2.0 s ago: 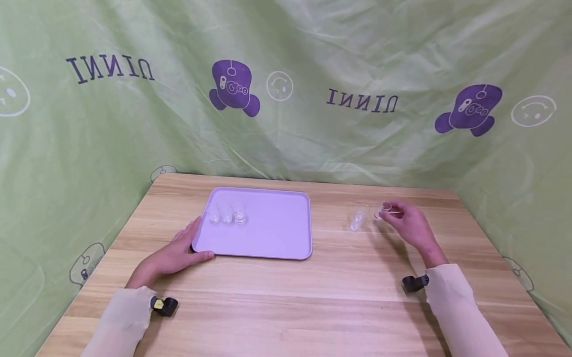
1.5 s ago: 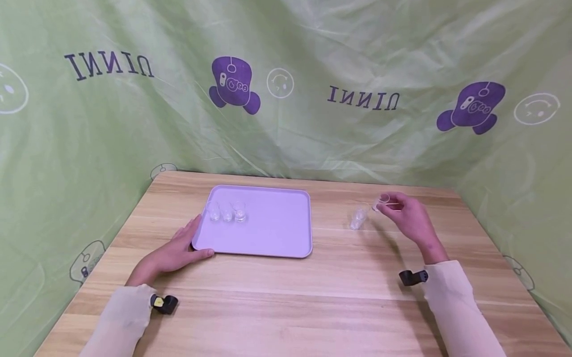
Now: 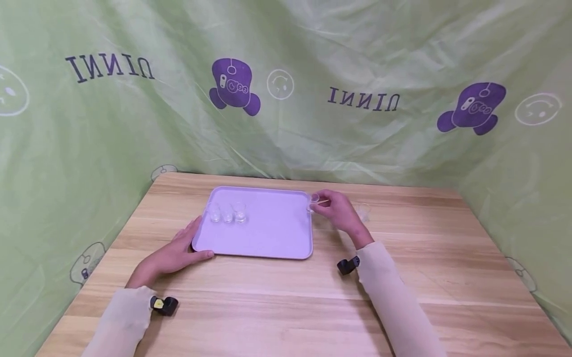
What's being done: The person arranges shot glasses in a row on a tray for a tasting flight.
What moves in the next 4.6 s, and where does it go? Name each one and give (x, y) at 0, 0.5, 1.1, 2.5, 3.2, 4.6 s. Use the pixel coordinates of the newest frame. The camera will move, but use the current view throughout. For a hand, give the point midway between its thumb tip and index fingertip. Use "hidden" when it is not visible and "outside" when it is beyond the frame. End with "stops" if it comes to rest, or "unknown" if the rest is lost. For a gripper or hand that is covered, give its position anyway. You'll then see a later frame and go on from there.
clear shot glass: (314, 204) (286, 209) (264, 213) (254, 212) stops
right hand: (312, 203) (284, 210) (261, 214) (251, 215) (253, 214) (324, 204)

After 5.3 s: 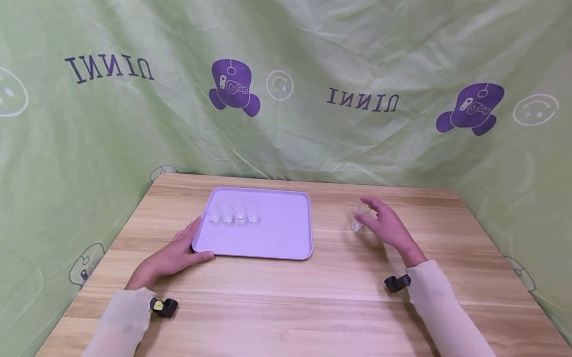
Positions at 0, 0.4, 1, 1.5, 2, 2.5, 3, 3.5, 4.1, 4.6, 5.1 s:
clear shot glass: (361, 214) (361, 214) (362, 216) (362, 217) (363, 216) (366, 216) (370, 210) (362, 204) (326, 205) (296, 208) (279, 212)
right hand: (360, 206) (364, 208) (367, 212) (368, 216) (364, 216) (368, 216) (371, 207) (362, 202) (325, 202) (294, 208) (278, 213)

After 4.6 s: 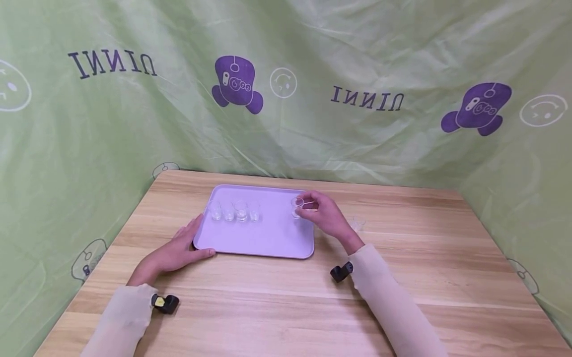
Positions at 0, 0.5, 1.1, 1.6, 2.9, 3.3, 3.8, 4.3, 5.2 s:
clear shot glass: (298, 207) (281, 211) (271, 212) stops
right hand: (296, 207) (279, 212) (270, 212) (267, 212) (272, 213) (281, 213) (308, 202) (349, 196) (356, 215)

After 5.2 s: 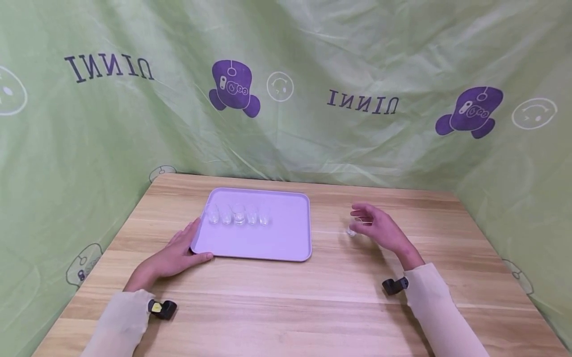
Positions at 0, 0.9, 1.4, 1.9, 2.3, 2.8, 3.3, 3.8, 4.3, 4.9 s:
clear shot glass: (353, 228) (354, 227) (354, 226) (350, 223) (337, 219) (317, 218) (296, 219) (285, 218) (280, 218) (279, 217)
right hand: (353, 217) (353, 229) (353, 229) (348, 225) (336, 220) (314, 221) (294, 222) (282, 220) (278, 220) (276, 220)

